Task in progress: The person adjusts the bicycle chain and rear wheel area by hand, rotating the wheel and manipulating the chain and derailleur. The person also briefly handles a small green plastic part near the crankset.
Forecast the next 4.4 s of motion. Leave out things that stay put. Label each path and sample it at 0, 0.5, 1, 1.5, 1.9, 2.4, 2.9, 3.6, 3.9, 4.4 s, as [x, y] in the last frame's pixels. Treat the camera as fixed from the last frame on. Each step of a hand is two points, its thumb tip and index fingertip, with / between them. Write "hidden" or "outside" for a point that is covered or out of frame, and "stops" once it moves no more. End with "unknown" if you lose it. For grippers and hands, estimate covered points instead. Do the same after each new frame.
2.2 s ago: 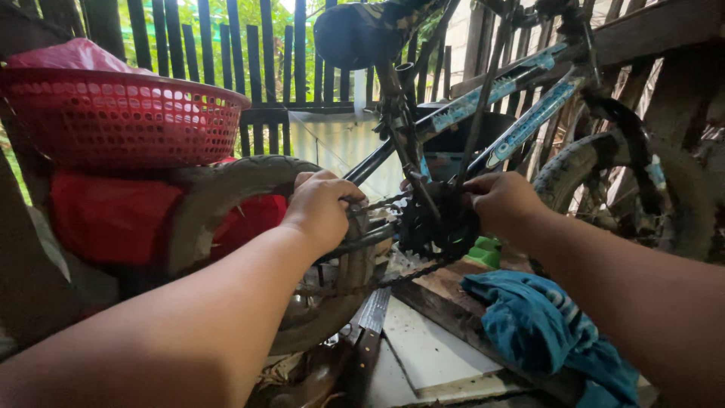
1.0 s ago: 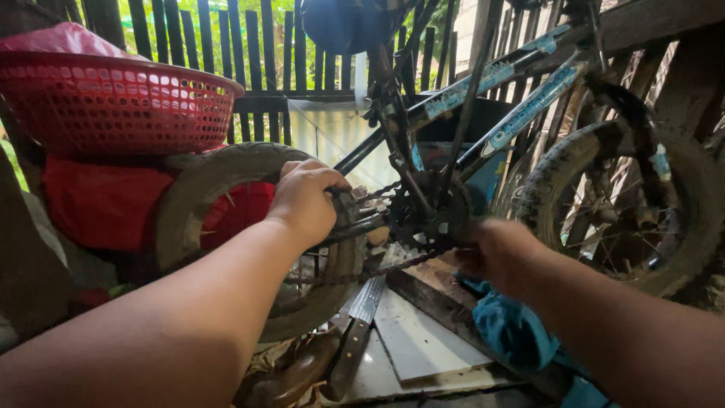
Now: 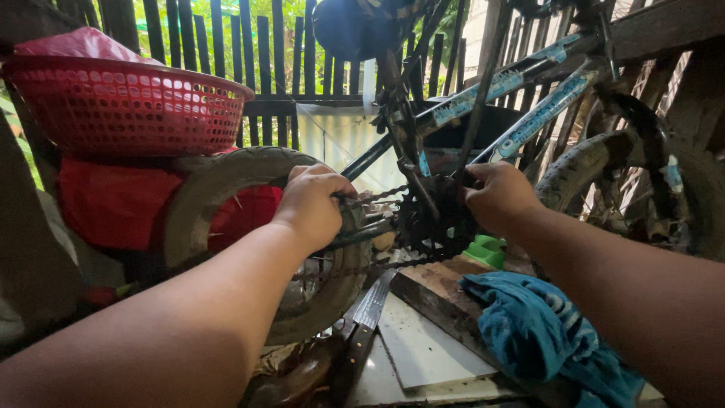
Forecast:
small black scrubbing pad: hidden [487, 196] [472, 195] [473, 203] [515, 217] [574, 236] [555, 242] [553, 255] [550, 258] [545, 259]
left hand: [333, 202]/[352, 195] [363, 201]/[362, 196] [379, 208]/[378, 202] [383, 208]/[377, 197] [386, 208]/[387, 177] [416, 224]/[394, 166] [423, 257]/[377, 196] [408, 283]/[378, 207] [399, 293]/[372, 216] [386, 327]/[356, 246]
right hand: [463, 193]/[456, 183] [466, 204]/[476, 190] [471, 205]/[468, 213] [470, 211]/[469, 219] [499, 231]/[495, 223] [565, 249]/[574, 235] [539, 255]/[549, 237] [553, 280]/[566, 245] [548, 281]/[555, 251] [525, 278]/[542, 242]

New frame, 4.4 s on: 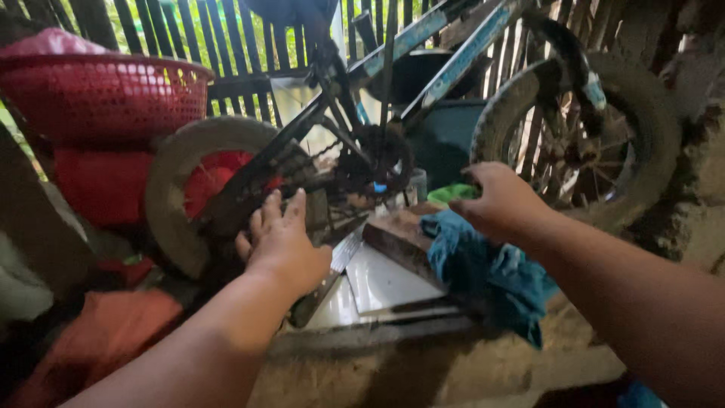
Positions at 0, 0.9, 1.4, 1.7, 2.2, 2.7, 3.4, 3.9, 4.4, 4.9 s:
teal cloth: [487, 272] [487, 272] [487, 272] [487, 272] [487, 272] [487, 272] [487, 272] [487, 272] [487, 272] [478, 260]
small black scrubbing pad: [470, 185] [478, 362] [498, 402] [496, 324] [579, 205] [608, 194] [588, 211] [586, 209] [585, 209] [581, 213]
left hand: [326, 255]/[296, 190] [331, 402]/[281, 302] outside/[282, 334] [356, 370]/[305, 288] [469, 245]/[441, 199] [532, 205]/[511, 171] [553, 215]/[531, 190] [554, 223]/[534, 199] [556, 227]/[532, 206] [484, 204]/[462, 194]
right hand: [451, 203]/[470, 170] [452, 404]/[470, 323] outside/[496, 360] [482, 365]/[479, 307] [566, 218]/[567, 183] [595, 212]/[604, 176] [597, 228]/[591, 185] [594, 229]/[586, 185] [593, 230]/[589, 185] [596, 231]/[581, 191]

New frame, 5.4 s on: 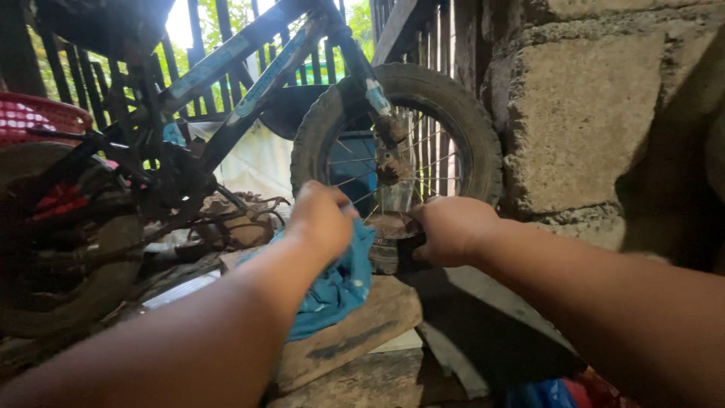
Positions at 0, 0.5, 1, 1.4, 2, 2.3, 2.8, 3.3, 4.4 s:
teal cloth: [334, 278] [336, 278] [330, 285] [325, 289] [295, 299] stops
small black scrubbing pad: [411, 244] [412, 243] [410, 245] [412, 247] [339, 258] [277, 264] hidden hidden hidden
left hand: [354, 208]/[348, 205] [346, 251]/[347, 241] [333, 242]/[337, 229] [325, 251]/[330, 236] [226, 253]/[209, 219] [124, 271]/[111, 222] outside outside outside
right hand: [420, 259]/[414, 224] [421, 259]/[415, 223] [419, 256]/[412, 216] [420, 260]/[415, 214] [343, 246]/[347, 204] [266, 283]/[284, 232] [126, 333]/[161, 252] outside/[90, 283] [22, 334]/[123, 229]

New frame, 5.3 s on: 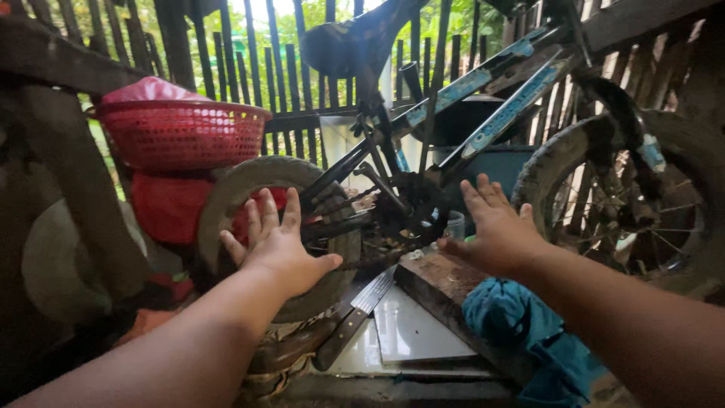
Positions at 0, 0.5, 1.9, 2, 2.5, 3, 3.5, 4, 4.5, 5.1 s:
small black and blue bicycle: [402, 159] [402, 159] [426, 162] [425, 161] [422, 160] [419, 164] [417, 161] [414, 161] stops
left hand: [338, 263]/[287, 188] [345, 264]/[301, 176] [327, 263]/[300, 178] [327, 264]/[300, 179] [324, 261]/[298, 180] [330, 201]/[314, 148] [359, 175]/[359, 140] [354, 170]/[361, 167] [358, 179]/[356, 161] [354, 179]/[350, 162]
right hand: [440, 247]/[469, 181] [447, 252]/[479, 180] [487, 139]/[488, 149] [486, 140]/[486, 149] [480, 139]/[481, 148] [480, 141]/[479, 148] [482, 139]/[476, 145] [478, 138]/[504, 136] [459, 123]/[493, 57] [481, 75]/[470, 88]

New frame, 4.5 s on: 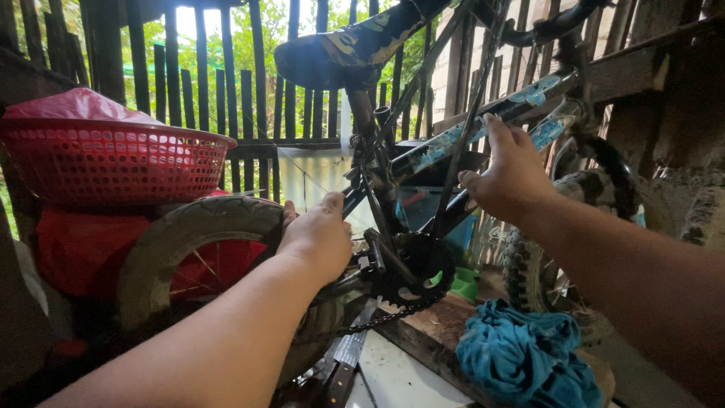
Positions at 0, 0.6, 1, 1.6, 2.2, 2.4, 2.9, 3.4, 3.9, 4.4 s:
small black and blue bicycle: [400, 206] [395, 206] [398, 210] [395, 211] [391, 203] [390, 212] [385, 208] [391, 206] [382, 191] [371, 194]
left hand: [346, 231]/[341, 210] [341, 232]/[334, 211] [309, 242]/[297, 208] [243, 207]/[248, 221] [243, 193]/[255, 194] [229, 210]/[247, 207] [229, 203]/[242, 203] [222, 192]/[233, 194] [193, 169]/[206, 171] [125, 199]/[137, 201]
right hand: [464, 178]/[496, 116] [477, 130]/[464, 141] [469, 131]/[456, 136] [461, 141]/[442, 146] [473, 124]/[433, 152] [466, 123]/[433, 150] [440, 134]/[417, 147] [433, 142]/[428, 156] [433, 139]/[418, 133] [412, 128]/[401, 142]

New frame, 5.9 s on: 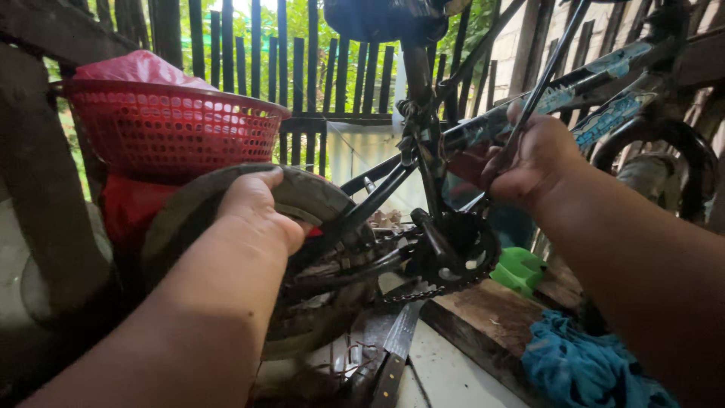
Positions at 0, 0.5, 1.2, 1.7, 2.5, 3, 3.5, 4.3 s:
left hand: [273, 170]/[283, 176] [308, 178]/[310, 182] [321, 183]/[319, 190] [322, 185]/[316, 191] [314, 184]/[309, 189] [401, 258]/[377, 171] [365, 247]/[376, 189] [360, 243]/[373, 190]
right hand: [516, 107]/[491, 126] [521, 116]/[490, 134] [528, 125]/[498, 142] [535, 159]/[507, 168] [484, 187]/[475, 179] [484, 184]/[476, 174] [491, 207]/[496, 199] [508, 297]/[536, 222]

